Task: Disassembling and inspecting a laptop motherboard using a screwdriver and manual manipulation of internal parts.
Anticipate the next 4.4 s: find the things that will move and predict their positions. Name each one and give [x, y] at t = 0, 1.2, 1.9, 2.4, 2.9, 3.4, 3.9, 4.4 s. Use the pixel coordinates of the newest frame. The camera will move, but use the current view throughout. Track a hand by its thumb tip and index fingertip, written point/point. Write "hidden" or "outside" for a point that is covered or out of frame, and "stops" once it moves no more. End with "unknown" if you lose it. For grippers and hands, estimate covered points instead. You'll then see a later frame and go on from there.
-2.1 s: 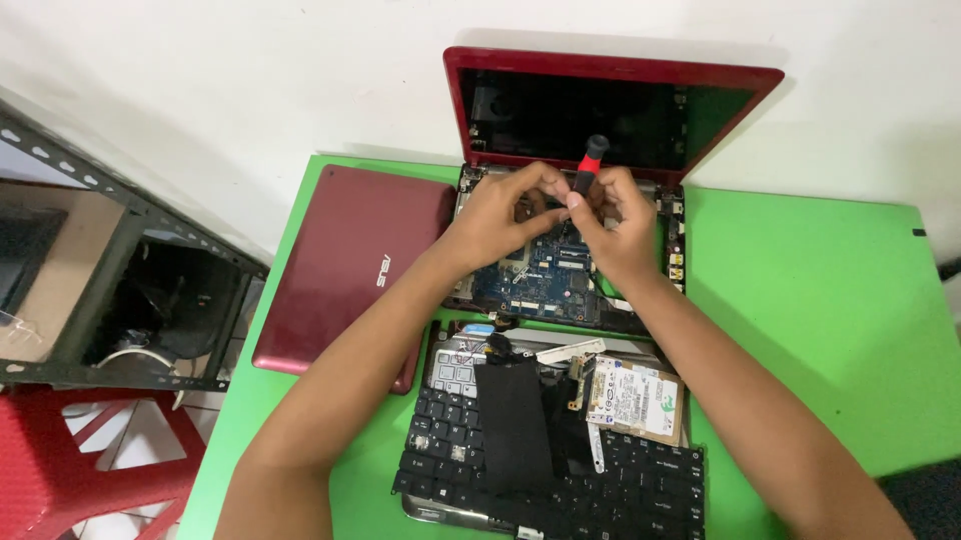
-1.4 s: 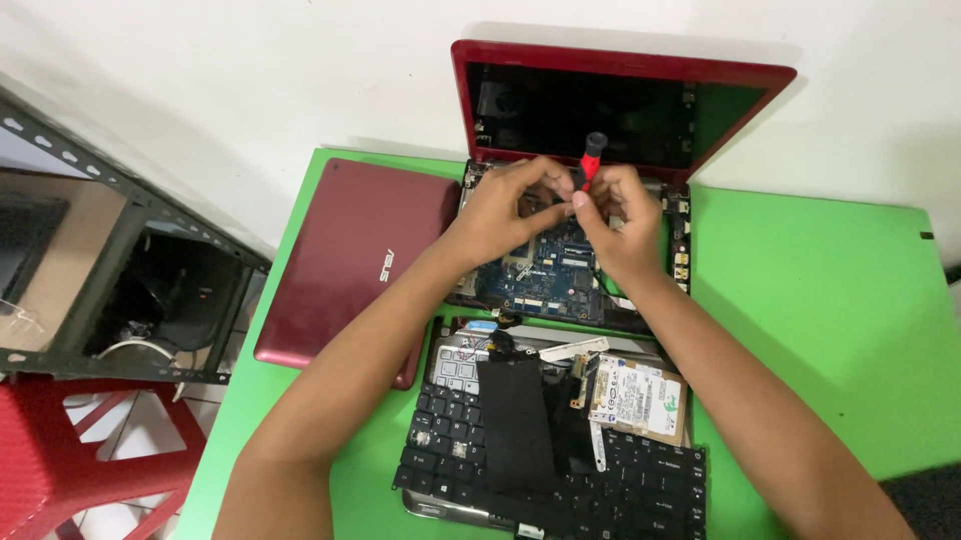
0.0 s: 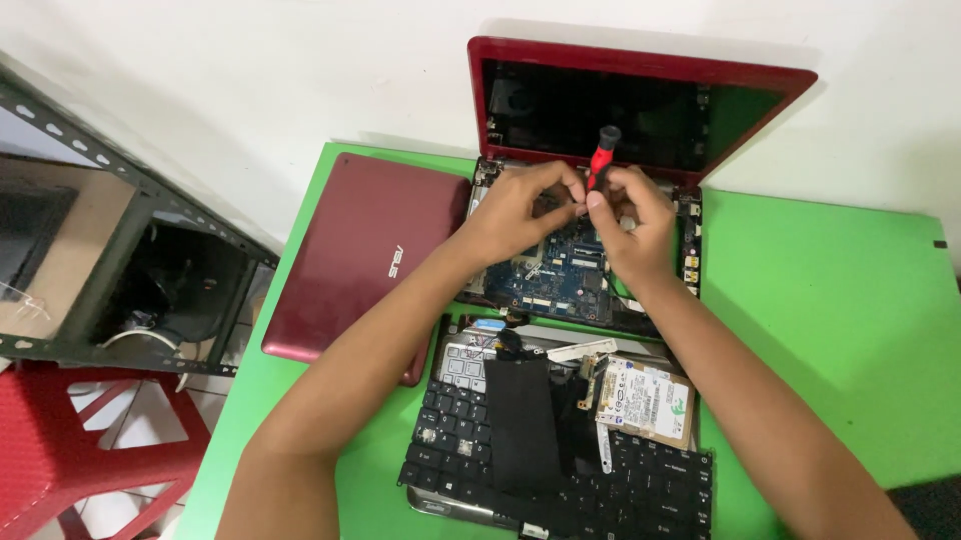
red and black screwdriver: [595, 175] [600, 178] [597, 179] [597, 178] [623, 164] [624, 159] [619, 161] [613, 156]
left hand: [586, 210]/[586, 197] [586, 209]/[582, 189] [584, 210]/[579, 194] [589, 211]/[583, 196] [580, 209]/[577, 196] [567, 199]/[570, 179] [570, 199]/[573, 184] [601, 170]/[611, 140]
right hand: [591, 191]/[595, 180] [595, 186]/[596, 186] [594, 191]/[598, 183] [595, 185]/[594, 182] [624, 172]/[617, 167] [624, 169]/[620, 164] [618, 169]/[614, 166] [614, 172]/[613, 161]

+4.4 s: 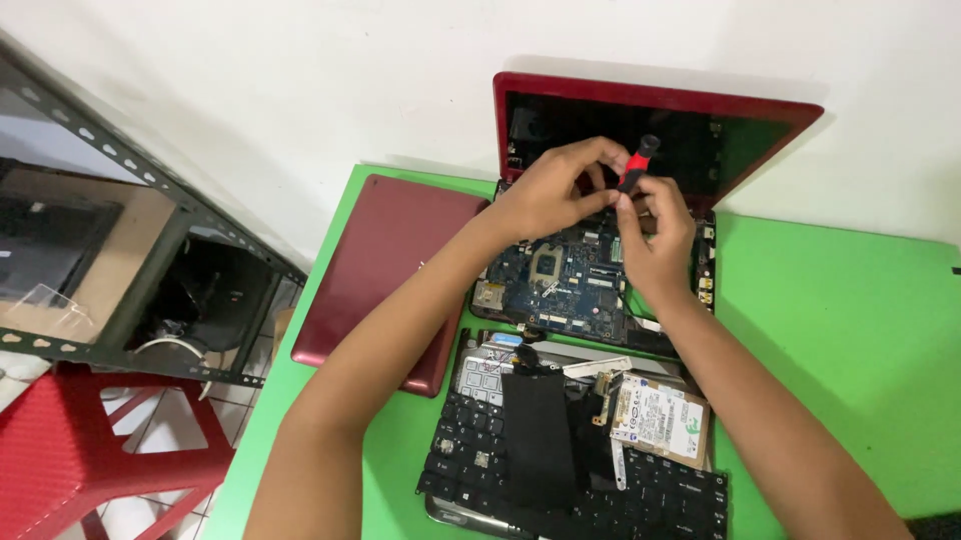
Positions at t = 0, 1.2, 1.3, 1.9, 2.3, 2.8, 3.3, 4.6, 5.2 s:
left hand: [617, 193]/[627, 165] [609, 209]/[616, 178] [609, 214]/[617, 180] [609, 211]/[616, 183] [606, 202]/[611, 176] [608, 202]/[614, 182] [609, 201]/[613, 182] [613, 207]/[614, 189] [610, 206]/[614, 190]

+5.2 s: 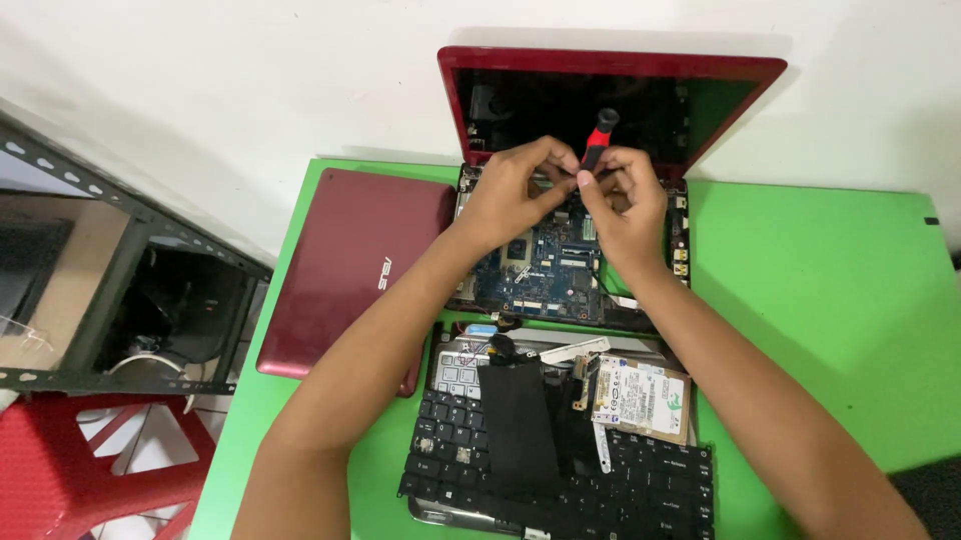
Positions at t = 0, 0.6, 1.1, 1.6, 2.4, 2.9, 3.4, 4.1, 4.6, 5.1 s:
left hand: [574, 184]/[576, 167] [577, 187]/[576, 163] [576, 184]/[579, 156] [579, 189]/[576, 166] [576, 180]/[577, 162] [575, 182]/[574, 161] [575, 172]/[580, 160] [579, 172]/[572, 157] [577, 168]/[571, 147] [575, 170]/[575, 150]

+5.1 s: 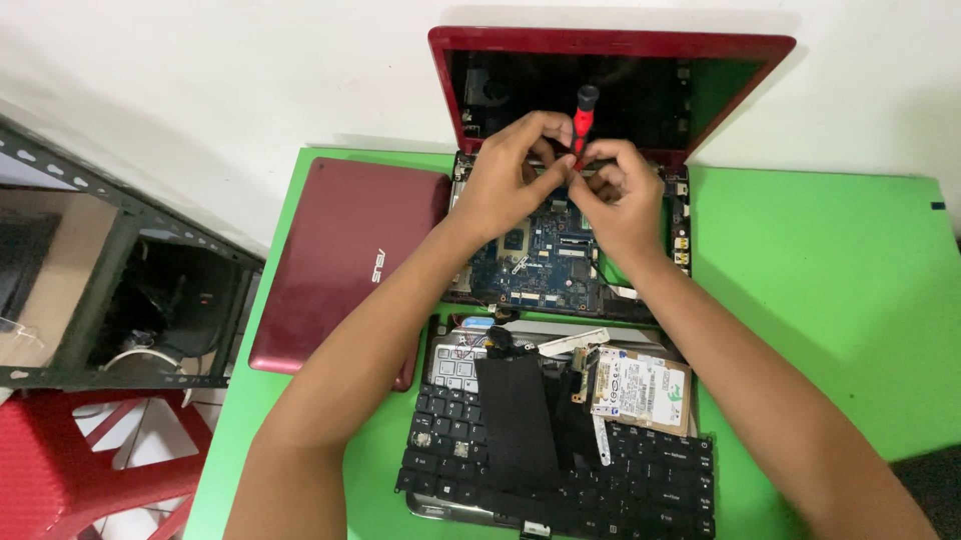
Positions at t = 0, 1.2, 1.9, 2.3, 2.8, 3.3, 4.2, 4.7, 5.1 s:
red and black screwdriver: [580, 138] [551, 130] [551, 131] [551, 128] [551, 129] [551, 128] [549, 130] [545, 128] [546, 137]
left hand: [572, 157]/[572, 135] [555, 151]/[548, 130] [557, 151]/[551, 124] [555, 151]/[548, 123] [556, 150]/[549, 126] [556, 152]/[547, 126] [555, 155]/[544, 139] [550, 160]/[537, 141] [559, 172]/[539, 144]
right hand: [574, 174]/[584, 153] [589, 164]/[577, 156] [587, 162]/[575, 155] [587, 162]/[573, 157] [587, 163]/[573, 158] [586, 164]/[573, 157] [586, 163]/[573, 157] [552, 143]/[562, 111] [530, 140]/[536, 115]

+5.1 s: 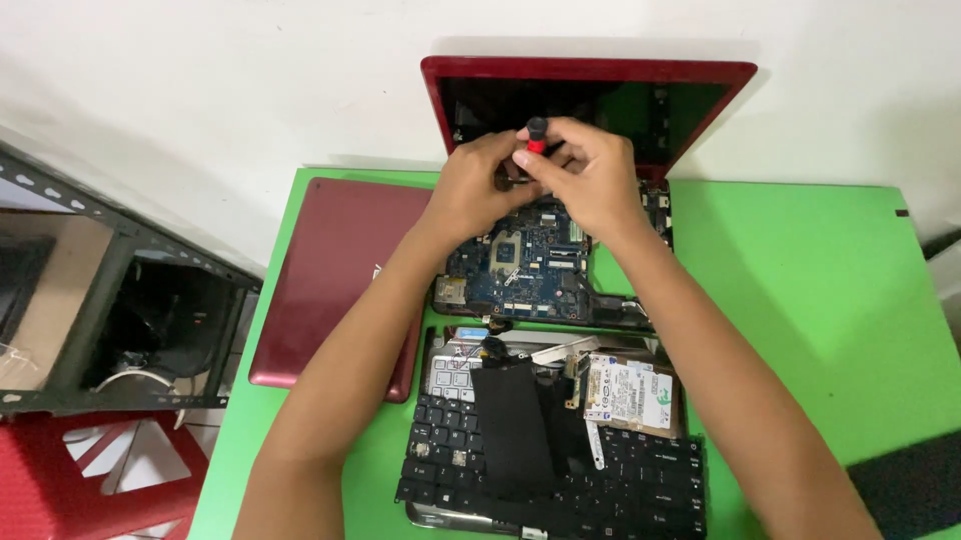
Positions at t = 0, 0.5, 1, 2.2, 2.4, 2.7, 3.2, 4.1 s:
red and black screwdriver: [535, 154] [558, 163] [568, 157] [545, 163] [549, 157] [545, 149] stops
left hand: [547, 187]/[529, 161] [530, 207]/[530, 192] [534, 206]/[536, 196] [535, 200]/[547, 182] [534, 184]/[550, 156] [531, 170]/[543, 149] [545, 174]/[538, 153] [547, 172]/[537, 158]
right hand: [520, 158]/[524, 135] [549, 173]/[551, 161] [556, 166]/[556, 159] [539, 176]/[534, 149] [540, 176]/[542, 142] [540, 176]/[555, 158] [535, 181]/[541, 166] [533, 188]/[551, 175]

